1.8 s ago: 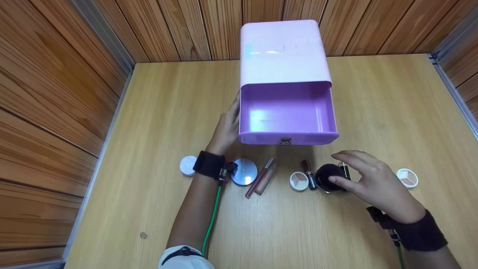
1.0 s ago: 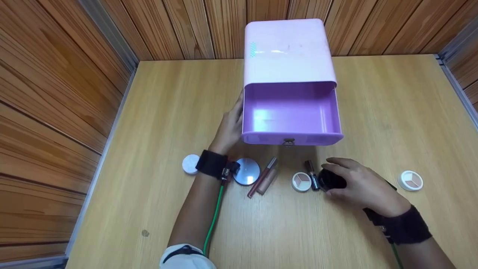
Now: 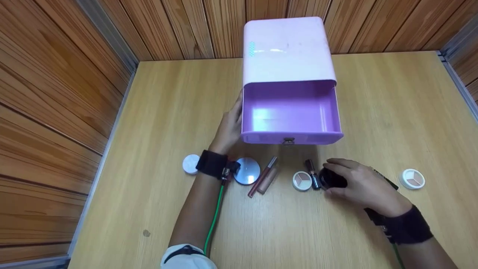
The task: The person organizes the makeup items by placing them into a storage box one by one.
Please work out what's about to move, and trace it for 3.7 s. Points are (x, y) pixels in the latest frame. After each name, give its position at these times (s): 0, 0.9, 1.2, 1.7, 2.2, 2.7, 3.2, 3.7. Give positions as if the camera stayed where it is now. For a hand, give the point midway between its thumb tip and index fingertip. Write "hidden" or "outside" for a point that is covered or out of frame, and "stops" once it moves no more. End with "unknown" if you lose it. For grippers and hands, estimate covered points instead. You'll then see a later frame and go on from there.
round black-lidded powder jar: (332, 178) (341, 178) (345, 179) (350, 173) (348, 159) (336, 147) (319, 124) (299, 111)
right hand: (330, 179) (339, 178) (341, 178) (349, 173) (350, 155) (342, 143) (326, 117) (302, 107)

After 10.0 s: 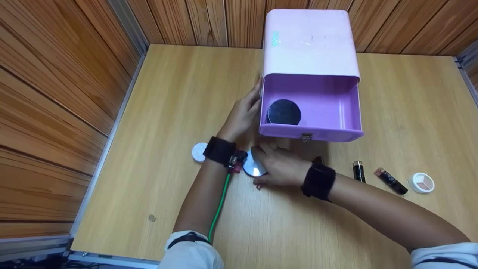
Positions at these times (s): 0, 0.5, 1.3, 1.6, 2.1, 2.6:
round silver mirrored compact: (255, 163) (257, 164) (267, 165) (273, 167) (280, 174) (295, 177)
right hand: (256, 166) (259, 166) (269, 166) (274, 167) (283, 177) (298, 180)

